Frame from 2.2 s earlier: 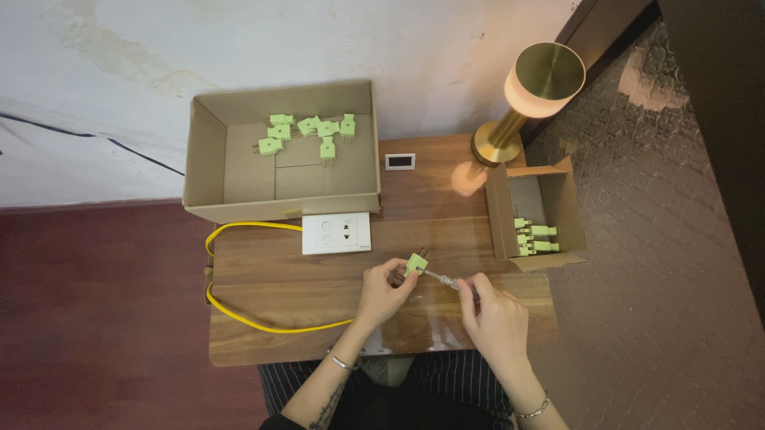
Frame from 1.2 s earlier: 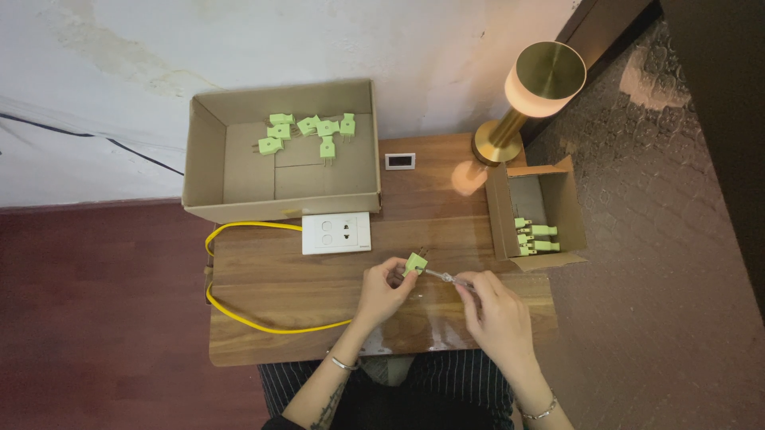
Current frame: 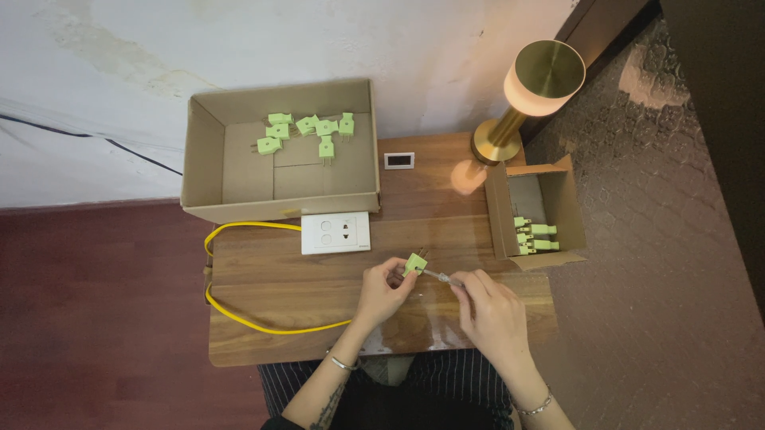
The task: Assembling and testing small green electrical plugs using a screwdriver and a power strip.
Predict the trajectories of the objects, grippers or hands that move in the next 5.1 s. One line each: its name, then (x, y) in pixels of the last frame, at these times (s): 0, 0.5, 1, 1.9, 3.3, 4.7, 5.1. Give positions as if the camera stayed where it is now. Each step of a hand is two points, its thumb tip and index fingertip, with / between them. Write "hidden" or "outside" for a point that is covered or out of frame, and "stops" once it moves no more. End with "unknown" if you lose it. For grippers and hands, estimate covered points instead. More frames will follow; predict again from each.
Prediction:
clear-handled screwdriver: (451, 281) (451, 281) (447, 284) (447, 282) (447, 284) (488, 263) (487, 262)
right hand: (456, 287)/(455, 283) (452, 283)/(463, 287) (450, 291)/(454, 290) (447, 286)/(455, 288) (442, 282)/(453, 285) (487, 279)/(497, 282) (480, 280)/(483, 278)

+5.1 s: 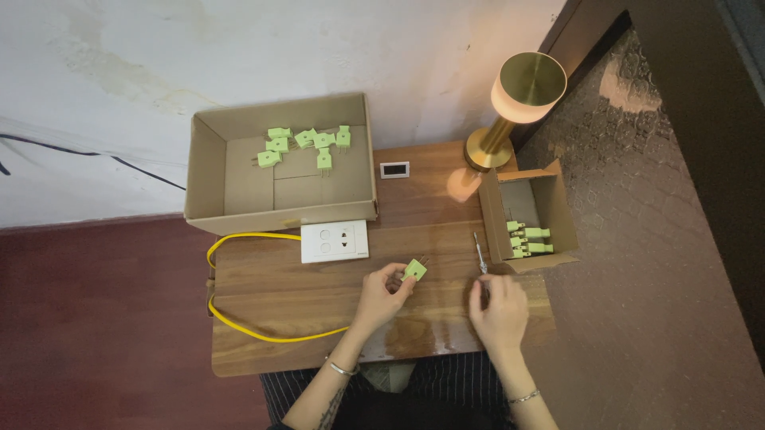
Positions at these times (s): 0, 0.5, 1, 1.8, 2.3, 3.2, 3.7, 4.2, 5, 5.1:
green plug with yellow cable: (415, 270) (398, 263) (355, 237) (340, 237) stops
left hand: (412, 279)/(414, 274) (392, 276)/(392, 262) (343, 263)/(329, 254) (342, 254)/(324, 234) (342, 250)/(322, 232) (343, 252)/(323, 236) (332, 251)/(320, 238) (318, 247)/(299, 234) (319, 245)/(306, 233) (319, 245)/(307, 233)
right hand: (477, 284)/(480, 282) (403, 267)/(391, 268) (351, 246)/(350, 233) (337, 247)/(341, 232) (370, 246)/(370, 228) (364, 250)/(364, 235) stops

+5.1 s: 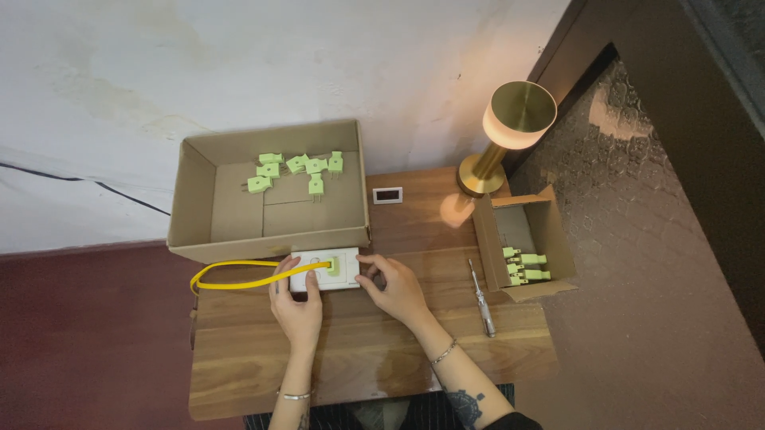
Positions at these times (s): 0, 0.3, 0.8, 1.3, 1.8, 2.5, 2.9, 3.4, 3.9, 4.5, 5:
left hand: (310, 271)/(298, 259) (305, 274)/(300, 262) (313, 272)/(307, 258) (316, 274)/(308, 259) (318, 275)/(311, 261) (319, 273)/(316, 259) (322, 271)/(319, 258) (328, 272)/(320, 263) (328, 272)/(323, 266) (310, 268)/(294, 252) (316, 271)/(286, 253)

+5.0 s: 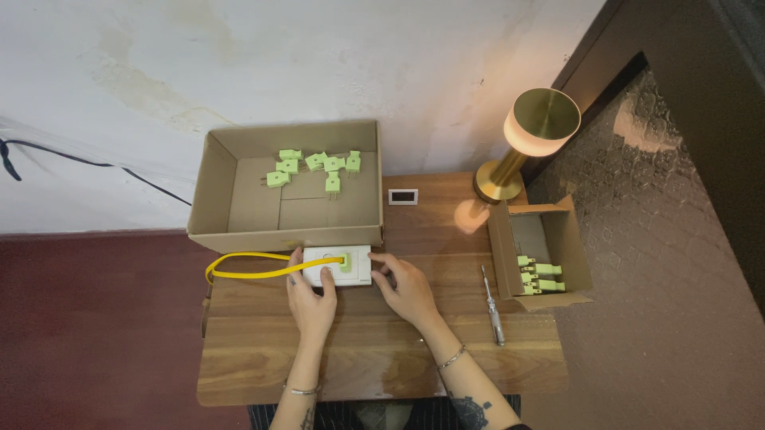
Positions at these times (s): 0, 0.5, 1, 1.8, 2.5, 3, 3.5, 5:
left hand: (326, 270)/(299, 250) (328, 271)/(299, 247) (331, 273)/(304, 248) (335, 270)/(308, 251) (365, 285)/(317, 248) (365, 284)/(317, 247) (361, 287)/(318, 247) (355, 291)/(318, 249)
right hand: (374, 274)/(371, 259) (374, 274)/(371, 260) (374, 274)/(372, 260) (374, 274)/(371, 259) (374, 275)/(371, 260) (377, 272)/(372, 258) (346, 269)/(342, 250) (335, 272)/(337, 256)

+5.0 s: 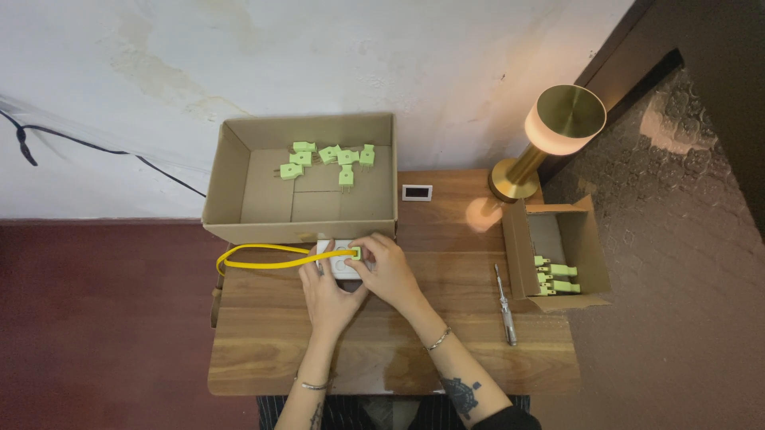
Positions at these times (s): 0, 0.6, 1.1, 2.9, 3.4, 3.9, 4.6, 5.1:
green plug with yellow cable: (357, 253) (359, 249) (373, 282) (448, 299) stops
left hand: (367, 284)/(331, 241) (369, 288)/(333, 248) (368, 294)/(330, 247) (440, 310)/(439, 298) (445, 306)/(444, 294) (442, 304)/(441, 292) (442, 303)/(440, 286) (446, 302)/(440, 286)
right hand: (348, 264)/(351, 249) (348, 258)/(353, 247) (361, 289)/(363, 277) unknown

